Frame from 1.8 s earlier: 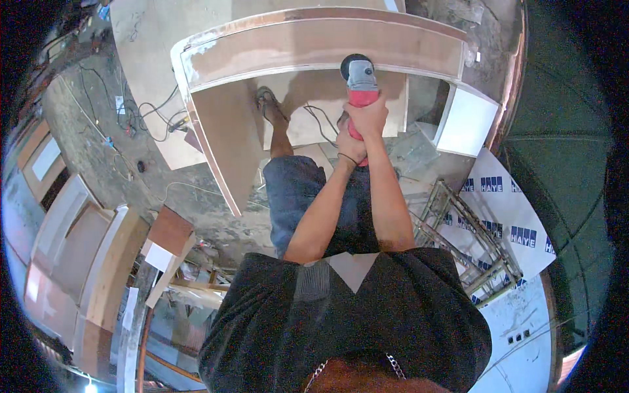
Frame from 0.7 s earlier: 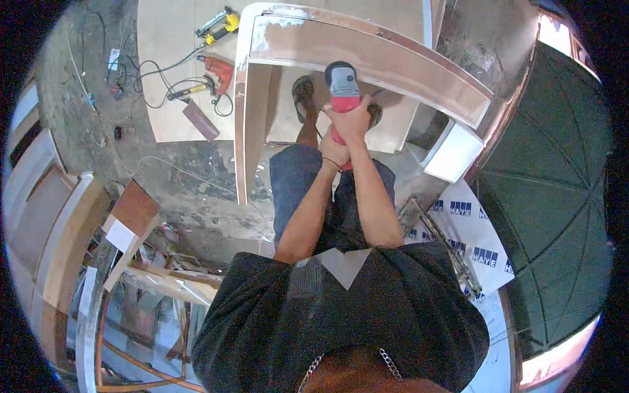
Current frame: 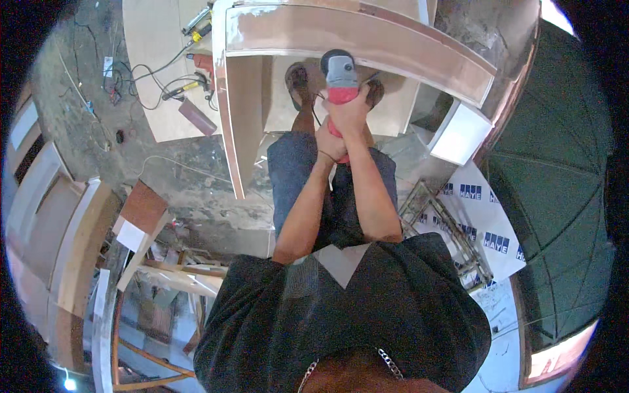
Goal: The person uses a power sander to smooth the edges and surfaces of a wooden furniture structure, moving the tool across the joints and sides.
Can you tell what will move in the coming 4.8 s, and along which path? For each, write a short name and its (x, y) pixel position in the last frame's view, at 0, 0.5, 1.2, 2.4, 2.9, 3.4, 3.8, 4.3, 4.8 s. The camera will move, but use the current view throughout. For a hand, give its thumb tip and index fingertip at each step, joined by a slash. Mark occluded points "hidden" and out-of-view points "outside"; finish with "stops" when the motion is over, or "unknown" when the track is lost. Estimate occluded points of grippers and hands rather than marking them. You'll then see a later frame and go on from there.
red and grey power sander (angle grinder): (342, 98) (381, 103) (409, 108) (423, 113) (439, 124) (418, 114) (431, 120) (457, 131) (429, 120)
left hand: (359, 129)/(340, 113) (393, 135)/(376, 114) (415, 138)/(401, 120) (427, 143)/(411, 121) (434, 151)/(422, 134) (427, 144)/(412, 121) (438, 149)/(422, 125) (450, 156)/(441, 142) (428, 151)/(415, 134)
right hand: (326, 100)/(363, 86) (366, 102)/(396, 95) (397, 108)/(425, 102) (416, 111)/(437, 109) (431, 121)/(451, 121) (409, 113)/(430, 109) (423, 116)/(443, 114) (450, 126)/(465, 131) (419, 119)/(440, 116)

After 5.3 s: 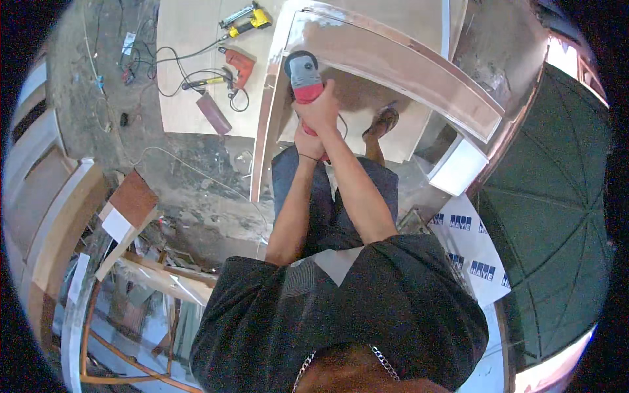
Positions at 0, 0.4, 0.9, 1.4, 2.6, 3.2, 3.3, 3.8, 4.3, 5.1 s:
red and grey power sander (angle grinder): (310, 98) (336, 101) (339, 109) (393, 123) (371, 108) (410, 135) (395, 132) (359, 108) (363, 117) (346, 106)
left hand: (333, 125)/(316, 110) (344, 131)/(332, 116) (353, 142)/(341, 124) (390, 152)/(380, 136) (379, 140)/(365, 124) (405, 163)/(393, 143) (399, 161)/(387, 139) (366, 141)/(354, 122) (370, 150)/(355, 131) (356, 139)/(343, 119)
right hand: (296, 102)/(326, 84) (319, 99)/(354, 93) (328, 108)/(363, 103) (381, 118)/(408, 120) (357, 106)/(391, 102) (396, 128)/(419, 132) (383, 126)/(408, 126) (345, 108)/(378, 104) (348, 116)/(379, 111) (332, 105)/(367, 101)

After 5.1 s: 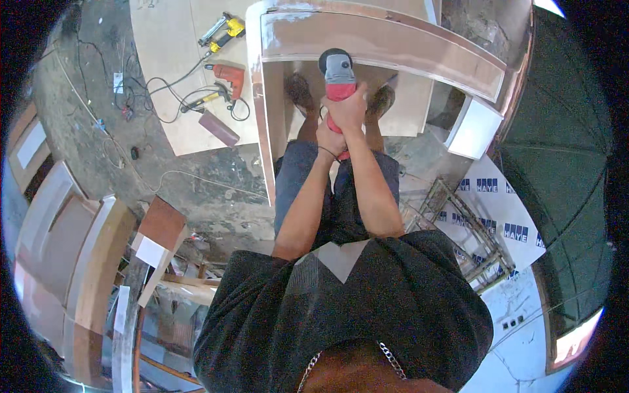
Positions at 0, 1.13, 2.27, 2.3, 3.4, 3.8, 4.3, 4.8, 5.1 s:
red and grey power sander (angle grinder): (340, 95) (406, 104) (453, 125) (451, 124) (441, 113) (449, 114) (468, 125) (402, 107) (431, 112)
left hand: (357, 126)/(341, 108) (421, 135)/(402, 116) (452, 151)/(440, 133) (452, 151)/(441, 133) (447, 141)/(432, 119) (455, 142)/(440, 123) (461, 149)/(451, 136) (416, 135)/(399, 118) (435, 141)/(421, 123)
right hand: (325, 98)/(360, 85) (402, 105)/(423, 96) (445, 121)/(463, 119) (442, 121)/(460, 118) (436, 113)/(452, 110) (443, 112)/(460, 111) (461, 121)/(476, 123) (404, 113)/(425, 101) (426, 111)/(447, 106)

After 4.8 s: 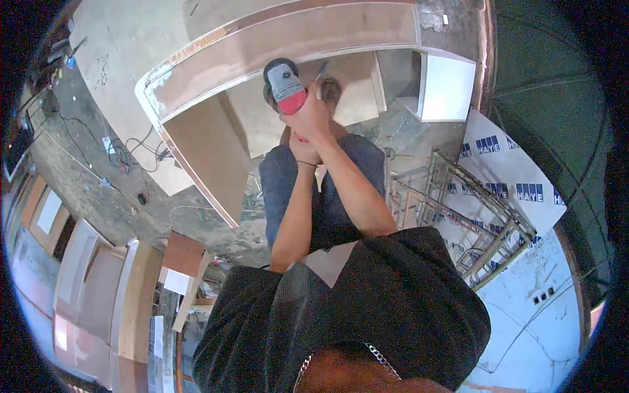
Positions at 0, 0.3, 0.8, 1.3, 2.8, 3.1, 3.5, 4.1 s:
red and grey power sander (angle grinder): (293, 105) (333, 94) (412, 84) (350, 88) (430, 73) (421, 62) (425, 61) (435, 42)
left hand: (325, 127)/(306, 115) (354, 124)/(335, 110) (413, 115)/(399, 106) (375, 116)/(356, 105) (439, 102)/(419, 86) (437, 88)/(418, 75) (436, 85)/(416, 75) (445, 71)/(428, 67)
right hand: (287, 113)/(312, 88) (319, 97)/(349, 80) (398, 83)/(424, 76) (346, 93)/(371, 73) (421, 71)/(442, 65) (410, 61)/(432, 53) (413, 58)/(434, 48) (420, 41)/(445, 33)

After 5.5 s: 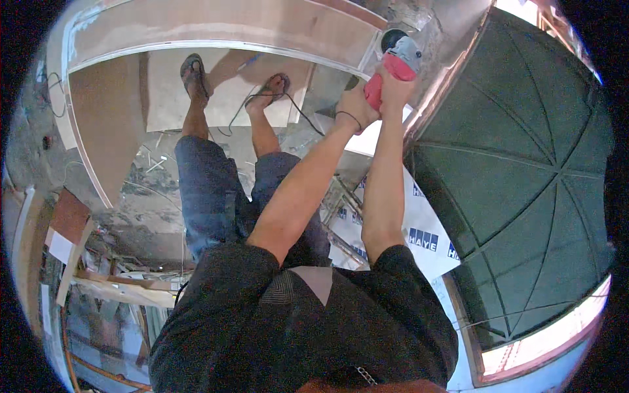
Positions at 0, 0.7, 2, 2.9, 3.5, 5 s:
red and grey power sander (angle grinder): (394, 71) (378, 83) (348, 103) (333, 102) (239, 85) (324, 177)
left hand: (386, 110)/(367, 90) (373, 120)/(355, 103) (342, 140)/(326, 122) (323, 137)/(309, 120) (247, 116)/(233, 95) (266, 48)/(251, 53)
right hand: (375, 66)/(399, 63) (362, 81)/(389, 77) (333, 101)/(362, 102) (315, 98)/(347, 97) (215, 89)/(256, 71) (335, 166)/(342, 164)

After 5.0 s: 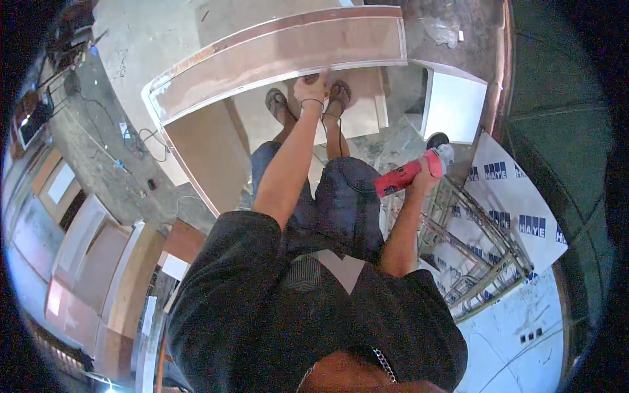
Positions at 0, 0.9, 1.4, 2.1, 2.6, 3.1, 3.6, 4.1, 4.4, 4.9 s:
red and grey power sander (angle grinder): (415, 170) (360, 118) (201, 146) (275, 154) (234, 139) (221, 135) (241, 130) (236, 125) (249, 119) (299, 107)
left hand: (325, 68)/(316, 77) (358, 165)/(342, 136) (226, 160)/(217, 156) (193, 108)/(199, 111) (240, 179)/(242, 154) (236, 158)/(234, 147) (252, 157)/(249, 144) (249, 150)/(246, 139) (258, 147)/(255, 136) (310, 137)/(301, 122)
right hand: (421, 157)/(429, 154) (341, 117)/(378, 110) (190, 157)/(204, 133) (262, 149)/(291, 137) (218, 145)/(244, 123) (205, 142)/(226, 124) (222, 134)/(246, 117) (218, 131)/(242, 112) (232, 126)/(256, 109) (279, 110)/(311, 97)

